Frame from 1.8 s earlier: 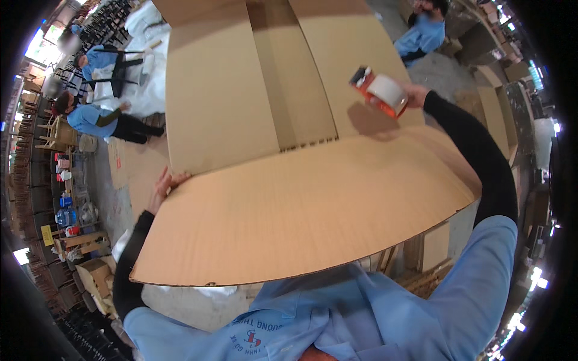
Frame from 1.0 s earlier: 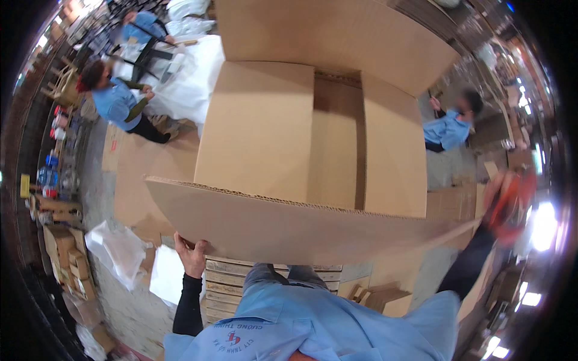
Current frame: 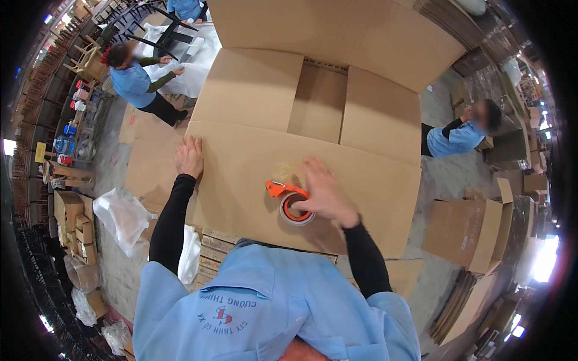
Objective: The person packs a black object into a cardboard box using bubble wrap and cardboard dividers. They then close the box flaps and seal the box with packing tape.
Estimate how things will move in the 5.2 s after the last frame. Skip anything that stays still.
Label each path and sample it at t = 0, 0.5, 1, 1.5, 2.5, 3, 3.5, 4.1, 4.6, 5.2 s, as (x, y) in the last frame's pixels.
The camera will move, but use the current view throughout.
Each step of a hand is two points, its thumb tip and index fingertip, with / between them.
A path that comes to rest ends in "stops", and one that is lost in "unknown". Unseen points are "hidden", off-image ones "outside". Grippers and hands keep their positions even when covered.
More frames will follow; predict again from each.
large cardboard box: (307, 140) (308, 153) (311, 151) (317, 151) (293, 167) (288, 164) (301, 162) (302, 171) (318, 174) (320, 184)
left hand: (199, 141)/(191, 140) (200, 139)/(190, 139) outside (295, 82)/(280, 80) (182, 108)/(168, 107) (192, 116)/(199, 122) (190, 94)/(211, 95) (206, 130)/(192, 126) (333, 90)/(322, 79) (337, 84)/(327, 80)
right hand: (300, 199)/(303, 169) (405, 160)/(421, 161) (404, 158)/(421, 161) (433, 163)/(435, 164) (394, 144)/(408, 152) (398, 148)/(415, 136) (409, 156)/(423, 144) (405, 159)/(420, 146) (390, 161)/(410, 148) (425, 108)/(419, 107)

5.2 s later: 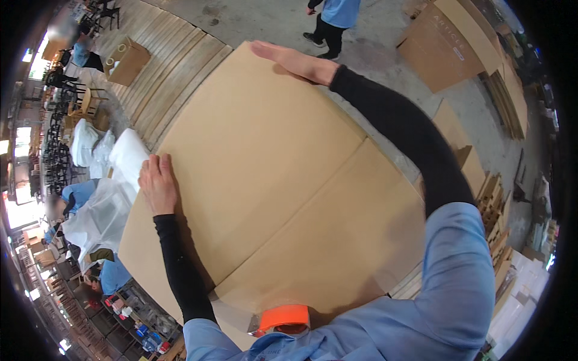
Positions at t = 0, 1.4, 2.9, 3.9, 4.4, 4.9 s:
large cardboard box: (284, 217) (260, 241) stops
orange tape dispenser with tape roll: (282, 321) (285, 325) (226, 280) (324, 348) (341, 355) (336, 353)
left hand: (169, 159)/(164, 164) (165, 196)/(158, 192) (200, 182)/(187, 166) (237, 189)/(211, 172) (318, 271)/(297, 240) (345, 317)/(348, 298)
right hand: (255, 37)/(253, 42) (311, 305)/(291, 289) (223, 251)/(227, 238) (343, 343)/(331, 333) (358, 353)/(344, 343) (351, 350)/(348, 341)

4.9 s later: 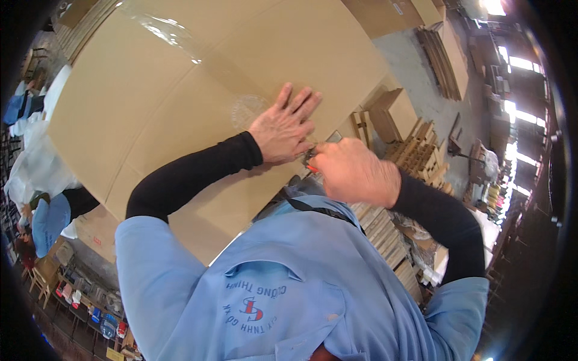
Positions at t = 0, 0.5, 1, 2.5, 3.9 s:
orange tape dispenser with tape roll: (316, 161) (366, 145) (332, 65) (76, 201) (168, 59)
left hand: (307, 147)/(305, 122) (319, 180)/(328, 144) (230, 57)/(200, 53) (155, 95)/(136, 110) (197, 147)/(163, 151)
right hand: (331, 177)/(322, 166) (367, 140)/(336, 138) (347, 70)/(333, 45) (69, 212)/(69, 210) (191, 43)/(161, 64)

